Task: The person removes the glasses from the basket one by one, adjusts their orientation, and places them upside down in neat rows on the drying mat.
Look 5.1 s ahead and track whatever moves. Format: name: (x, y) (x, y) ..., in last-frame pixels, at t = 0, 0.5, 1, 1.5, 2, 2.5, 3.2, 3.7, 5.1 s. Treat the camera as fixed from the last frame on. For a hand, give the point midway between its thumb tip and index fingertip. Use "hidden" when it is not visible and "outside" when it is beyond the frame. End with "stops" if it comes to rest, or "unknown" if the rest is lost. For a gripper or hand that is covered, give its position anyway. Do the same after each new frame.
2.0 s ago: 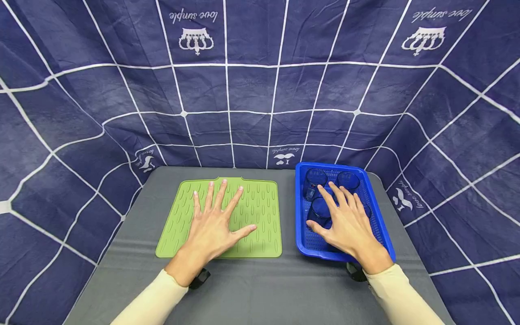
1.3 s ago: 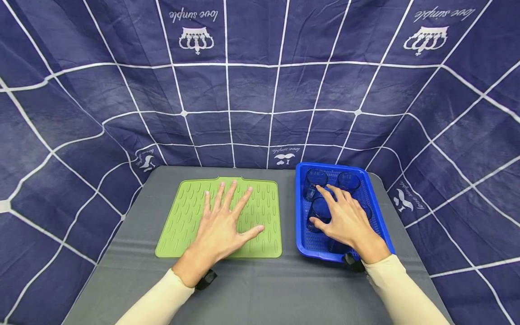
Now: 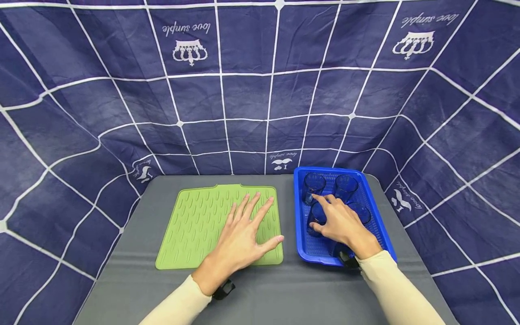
translucent blue drinking glass: (318, 218) (318, 218) (317, 220) (318, 220) (318, 219) (319, 216) (319, 209) (318, 205) (306, 204)
left hand: (276, 219) (283, 216) (287, 220) (289, 220) (291, 222) (292, 222) (289, 220) (286, 218) (281, 211)
right hand: (310, 211) (311, 214) (312, 215) (312, 216) (314, 215) (315, 212) (313, 205) (312, 200) (305, 201)

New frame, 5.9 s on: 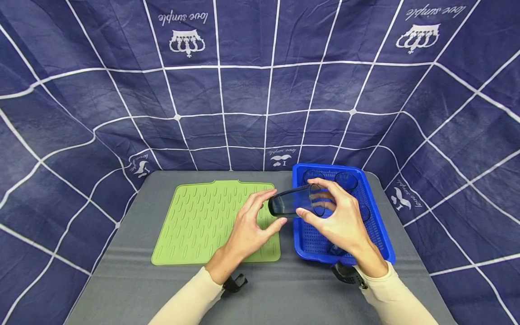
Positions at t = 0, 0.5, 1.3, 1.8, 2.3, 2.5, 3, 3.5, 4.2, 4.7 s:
translucent blue drinking glass: (296, 202) (292, 203) (286, 207) (279, 208) (275, 210) (273, 209) (269, 209) stops
left hand: (278, 207) (278, 209) (272, 210) (265, 212) (260, 212) (257, 213) (254, 212) (252, 210) (247, 209) (245, 207)
right hand: (301, 197) (301, 198) (295, 202) (290, 204) (286, 204) (283, 205) (280, 206) (281, 208) (279, 212) (277, 213)

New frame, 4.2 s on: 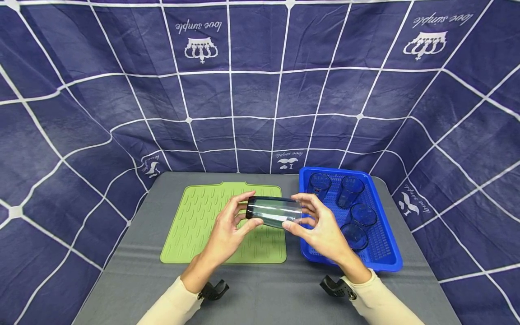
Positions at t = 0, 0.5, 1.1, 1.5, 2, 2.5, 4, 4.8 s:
translucent blue drinking glass: (275, 211) (273, 211) (273, 210) (272, 209) (272, 208) (271, 209) (267, 206) (264, 204)
left hand: (255, 209) (253, 207) (253, 204) (254, 202) (256, 200) (258, 200) (267, 202) (263, 199)
right hand: (286, 212) (284, 214) (282, 214) (281, 216) (280, 217) (274, 219) (265, 219) (263, 215)

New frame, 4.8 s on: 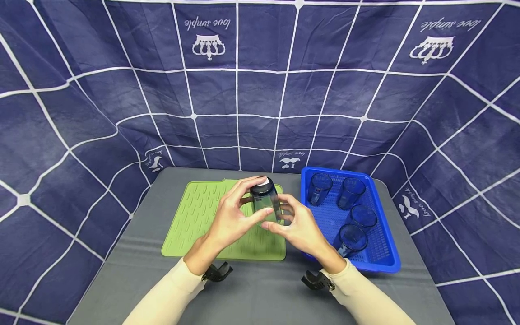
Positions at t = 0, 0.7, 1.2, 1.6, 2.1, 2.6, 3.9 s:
translucent blue drinking glass: (266, 201) (261, 197) (253, 194) (245, 190) (237, 188) (229, 185) (216, 182)
left hand: (266, 197) (261, 192) (251, 187) (242, 184) (234, 182) (226, 178) (212, 174)
right hand: (264, 213) (263, 208) (269, 206) (277, 203) (288, 198) (295, 195) (313, 199)

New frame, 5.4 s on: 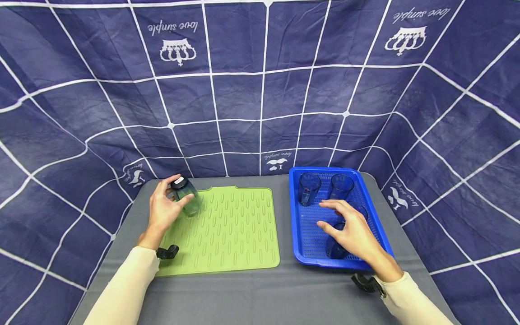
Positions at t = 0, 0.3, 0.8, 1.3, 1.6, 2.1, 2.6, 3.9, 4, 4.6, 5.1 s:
left hand: (180, 186) (177, 187) (176, 188) (175, 189) (175, 190) (174, 192) stops
right hand: (317, 216) (321, 218) (324, 223) (327, 227) (328, 229) (328, 231) (330, 234) stops

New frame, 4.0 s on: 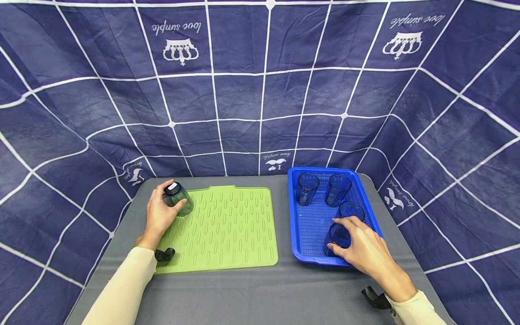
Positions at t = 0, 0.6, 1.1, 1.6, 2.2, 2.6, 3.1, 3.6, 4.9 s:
translucent blue drinking glass: (337, 239) (337, 240) (338, 240) (337, 238) (333, 233) (330, 228) (326, 224) (321, 221) (300, 218)
right hand: (330, 235) (330, 235) (330, 235) (329, 233) (326, 226) (326, 222) (324, 219) (320, 217) (302, 214)

